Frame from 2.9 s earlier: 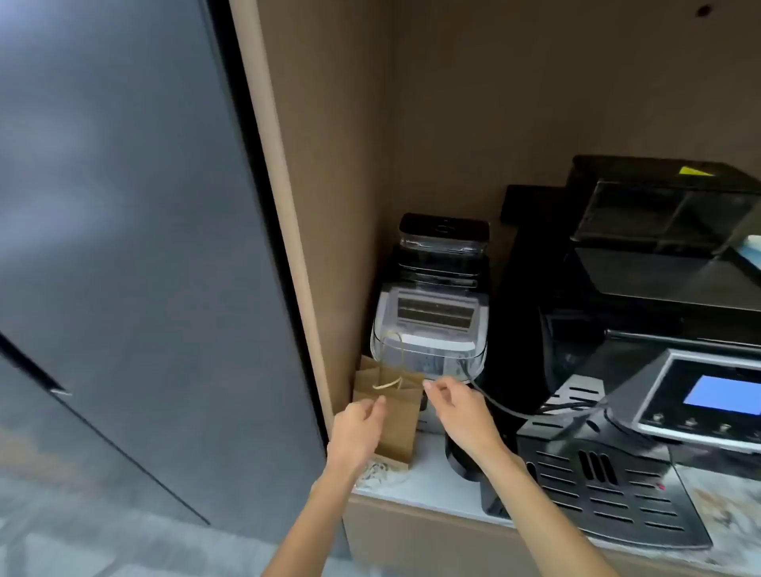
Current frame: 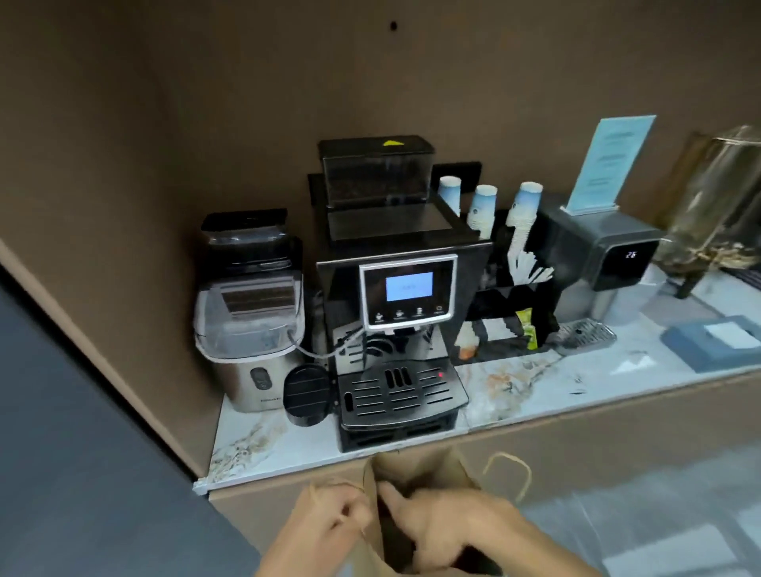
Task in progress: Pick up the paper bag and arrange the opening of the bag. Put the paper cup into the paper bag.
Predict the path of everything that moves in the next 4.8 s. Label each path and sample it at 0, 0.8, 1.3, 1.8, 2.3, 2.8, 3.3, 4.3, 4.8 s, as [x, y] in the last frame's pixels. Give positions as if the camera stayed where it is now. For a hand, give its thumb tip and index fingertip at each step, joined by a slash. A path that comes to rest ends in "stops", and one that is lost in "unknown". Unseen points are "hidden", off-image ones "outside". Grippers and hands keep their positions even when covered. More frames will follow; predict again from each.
brown paper bag: hidden [602, 435] [583, 372] [537, 350] [535, 342] [524, 329] [516, 325] [511, 329] [514, 322]
blue and white paper cup: [449, 190] [449, 190] [449, 190] [449, 190] [449, 190] [449, 190] [449, 190] [450, 186] [472, 154]

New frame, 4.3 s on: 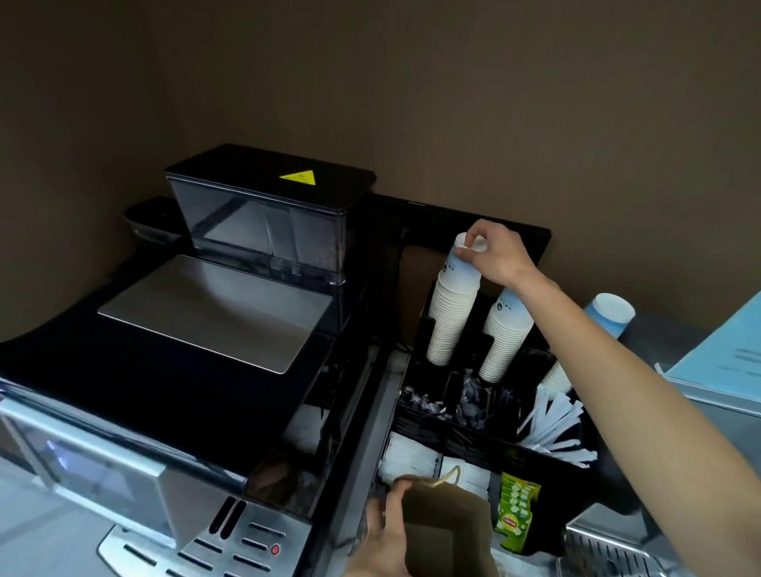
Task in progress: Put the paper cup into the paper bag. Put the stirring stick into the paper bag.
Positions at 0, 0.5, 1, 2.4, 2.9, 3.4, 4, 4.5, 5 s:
brown paper bag: [442, 532] [444, 532] [446, 541] [426, 514] [443, 549] [436, 529] [440, 552] [440, 537] [436, 532]
blue and white paper cup: [464, 258] [500, 225] [542, 316] [441, 553] hidden hidden [408, 543] stops
left hand: [431, 550]/[412, 477] [436, 548]/[417, 476] outside/[406, 471] outside/[411, 470] outside/[411, 470] outside/[405, 470] outside/[397, 465] outside/[401, 466] outside/[401, 461]
right hand: [455, 248]/[467, 247] [525, 201]/[524, 180] [545, 335]/[557, 343] outside/[424, 501] [427, 576]/[422, 499] outside/[404, 565] [407, 529]/[412, 504] [469, 391]/[460, 392] [431, 401]/[421, 397]

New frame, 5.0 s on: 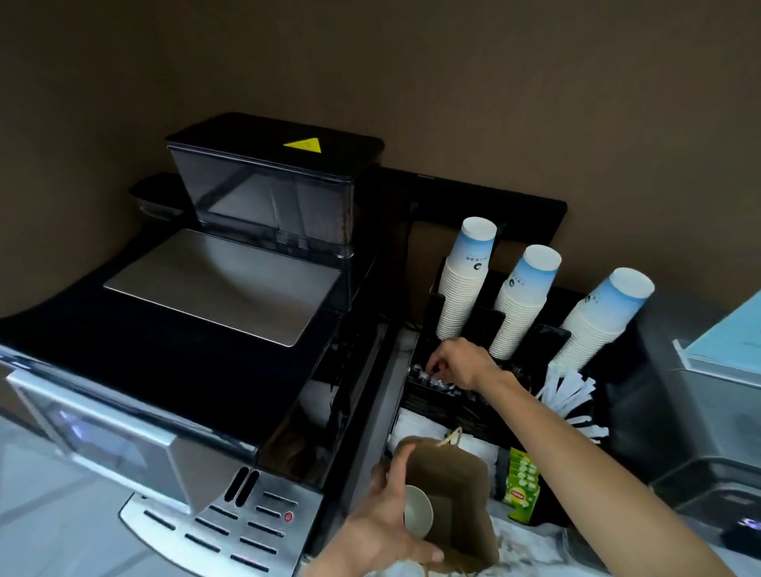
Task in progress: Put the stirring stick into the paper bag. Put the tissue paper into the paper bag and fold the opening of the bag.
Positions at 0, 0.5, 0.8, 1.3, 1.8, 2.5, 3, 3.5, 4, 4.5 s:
brown paper bag: [445, 503] [445, 506] [446, 504] [447, 507] [445, 515] [450, 519] [487, 538] outside outside outside
thin wrapped stirring stick: hidden [447, 354] [496, 341] [499, 520] hidden hidden hidden hidden hidden hidden
left hand: [441, 551]/[410, 436] [442, 553]/[412, 437] [443, 556]/[412, 439] [443, 555]/[416, 436] [442, 558]/[413, 437] [444, 559]/[411, 438] outside/[466, 458] outside/[609, 527] outside/[658, 551] outside/[667, 555]
right hand: [440, 377]/[430, 373] [457, 345]/[452, 342] [521, 325]/[539, 332] [522, 479]/[495, 474] [430, 516]/[411, 518] [445, 523]/[417, 517] [522, 542]/[525, 524] outside outside outside

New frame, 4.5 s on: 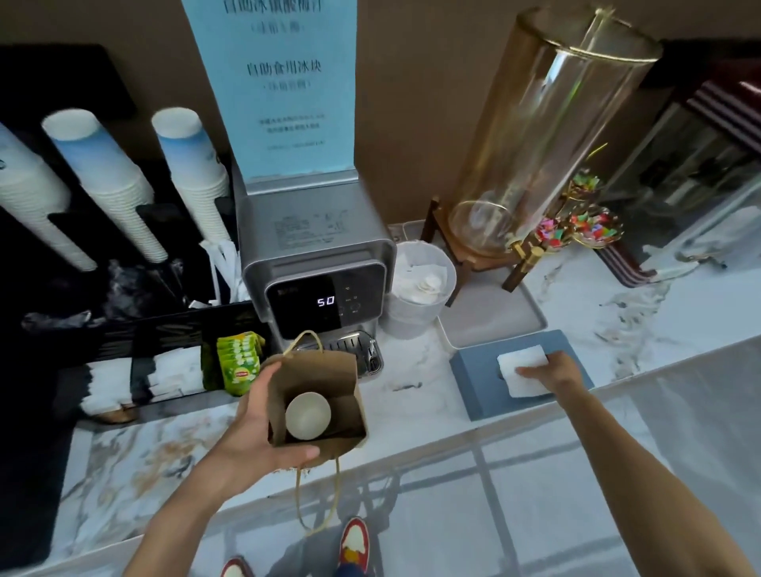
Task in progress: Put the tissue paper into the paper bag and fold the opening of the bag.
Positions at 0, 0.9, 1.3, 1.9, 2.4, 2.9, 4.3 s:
brown paper bag: [316, 404] [330, 418] [330, 413] [324, 409] [332, 406] [323, 412] [311, 421]
white tissue paper: [523, 371] [325, 404] [360, 420] [352, 416] [346, 413] [346, 413] hidden
left hand: [317, 461]/[283, 360] [329, 449]/[280, 356] [336, 452]/[288, 356] [331, 453]/[286, 356] [329, 439]/[295, 351] [303, 477]/[280, 396] [287, 412]/[275, 396]
right hand: [518, 373]/[537, 370] [320, 389]/[324, 390] [336, 398]/[341, 397] [331, 418]/[336, 400] [383, 326]/[362, 318] [354, 452]/[367, 404] [331, 431]/[352, 387]

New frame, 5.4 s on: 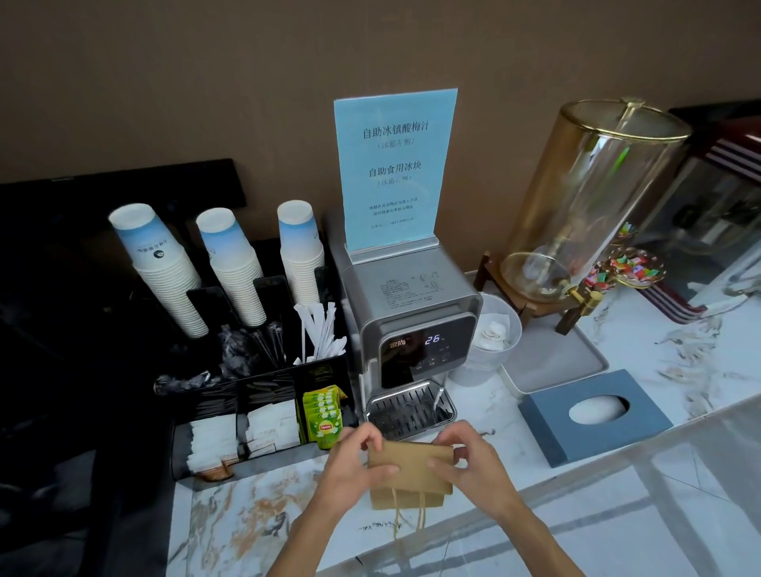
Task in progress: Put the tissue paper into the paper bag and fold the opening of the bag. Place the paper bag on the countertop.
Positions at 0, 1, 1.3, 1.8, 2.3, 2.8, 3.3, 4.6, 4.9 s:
brown paper bag: [408, 473] [405, 473] [428, 478] outside outside outside outside outside outside
left hand: [399, 471]/[383, 453] [394, 454]/[388, 458] [417, 438]/[415, 426] [665, 513]/[674, 508] outside outside outside outside outside
right hand: [432, 468]/[436, 449] [417, 479]/[419, 435] [441, 457]/[439, 446] [728, 563]/[705, 539] outside outside outside outside outside

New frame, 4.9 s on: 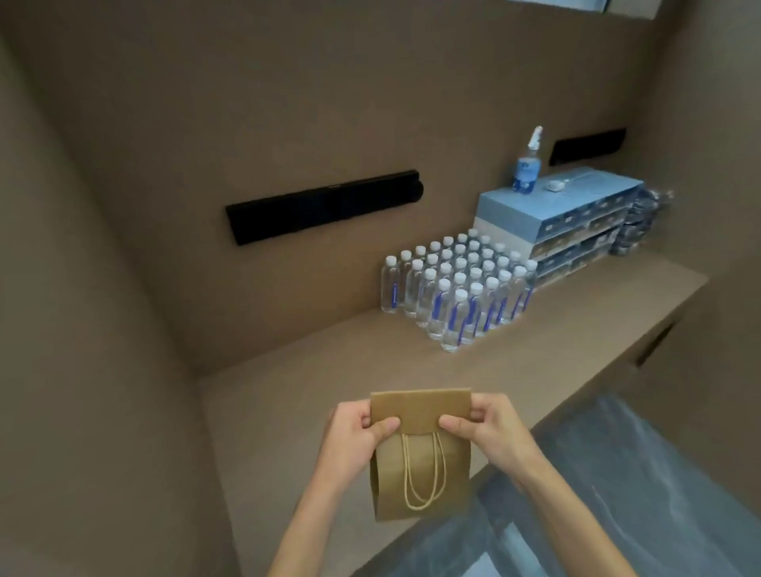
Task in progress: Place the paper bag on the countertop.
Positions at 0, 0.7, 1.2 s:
brown paper bag: [421, 453] [383, 395] [371, 412]
left hand: [395, 425]/[405, 418] [370, 406]/[373, 392] [356, 414]/[346, 414]
right hand: [441, 423]/[435, 410] [393, 391]/[402, 385] [380, 401]/[388, 399]

